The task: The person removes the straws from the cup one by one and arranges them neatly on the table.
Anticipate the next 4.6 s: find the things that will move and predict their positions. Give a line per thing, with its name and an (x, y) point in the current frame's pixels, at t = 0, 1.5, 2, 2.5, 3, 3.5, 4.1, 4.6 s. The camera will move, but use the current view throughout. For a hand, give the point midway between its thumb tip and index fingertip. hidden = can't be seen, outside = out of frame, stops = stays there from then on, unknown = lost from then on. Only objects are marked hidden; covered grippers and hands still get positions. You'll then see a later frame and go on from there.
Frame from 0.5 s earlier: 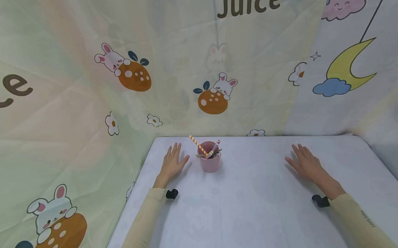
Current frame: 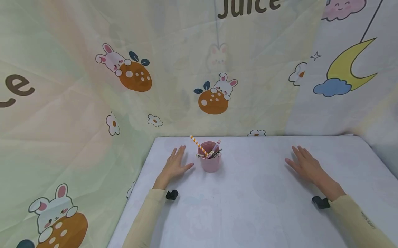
left hand: (190, 155) (209, 151) stops
right hand: (293, 154) (285, 154) (282, 153) (270, 148) (256, 146) (242, 147) (224, 148) (218, 148)

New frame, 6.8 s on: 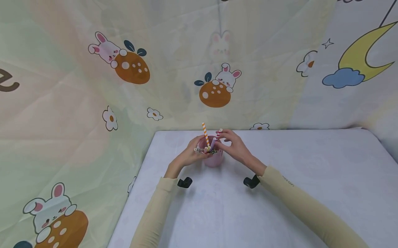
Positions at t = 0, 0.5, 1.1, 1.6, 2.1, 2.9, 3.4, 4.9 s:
red and white striped straw: (216, 141) (219, 136) (227, 129) (239, 124) (246, 133) (251, 138) (252, 145) (254, 150)
right hand: (216, 143) (222, 136) (231, 127) (243, 121) (248, 133) (251, 140) (250, 146) (249, 152)

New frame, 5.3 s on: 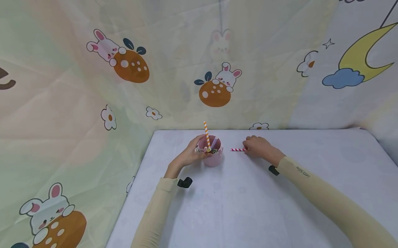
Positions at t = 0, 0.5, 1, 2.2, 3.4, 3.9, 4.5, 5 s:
lavender straw: (214, 143) (214, 143) (214, 143) (214, 143) (212, 144) (208, 144) (204, 143) (200, 145)
right hand: (248, 153) (246, 151) (241, 147) (231, 133) (214, 147) (210, 149) (206, 148) (203, 149)

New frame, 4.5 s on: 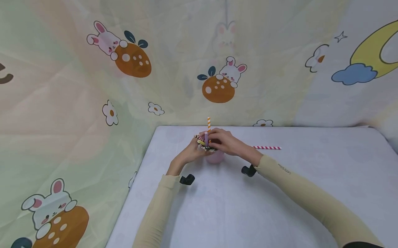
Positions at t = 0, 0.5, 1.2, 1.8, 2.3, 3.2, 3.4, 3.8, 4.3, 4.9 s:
lavender straw: (206, 140) (203, 142) (203, 141) (203, 139) (207, 134) (221, 124) (227, 120) (242, 118) (251, 131) (258, 141)
right hand: (208, 145) (206, 147) (204, 145) (204, 143) (208, 136) (224, 120) (231, 116) (246, 114) (253, 130) (261, 145)

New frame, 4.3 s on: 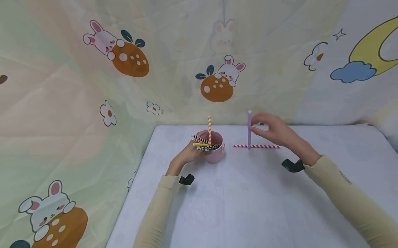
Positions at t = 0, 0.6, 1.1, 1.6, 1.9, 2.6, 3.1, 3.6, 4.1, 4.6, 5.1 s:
lavender straw: (249, 130) (257, 141) (258, 146) (258, 150) stops
right hand: (252, 129) (260, 144) (258, 147) (253, 149) (251, 149) (251, 149) (250, 150) (249, 150) (241, 143) (234, 135) (223, 132)

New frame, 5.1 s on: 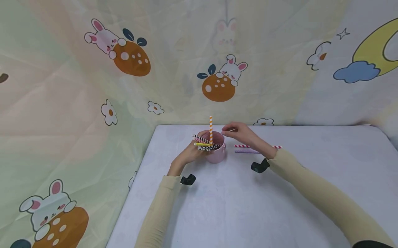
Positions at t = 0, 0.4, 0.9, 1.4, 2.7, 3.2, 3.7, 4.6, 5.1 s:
orange and white striped straw: (211, 132) (211, 132) (211, 131) (212, 130) (219, 123) (229, 119) (247, 115) (258, 140) (262, 145)
right hand: (224, 132) (216, 133) (211, 133) (211, 131) (220, 120) (231, 116) (249, 113) (257, 141) (263, 149)

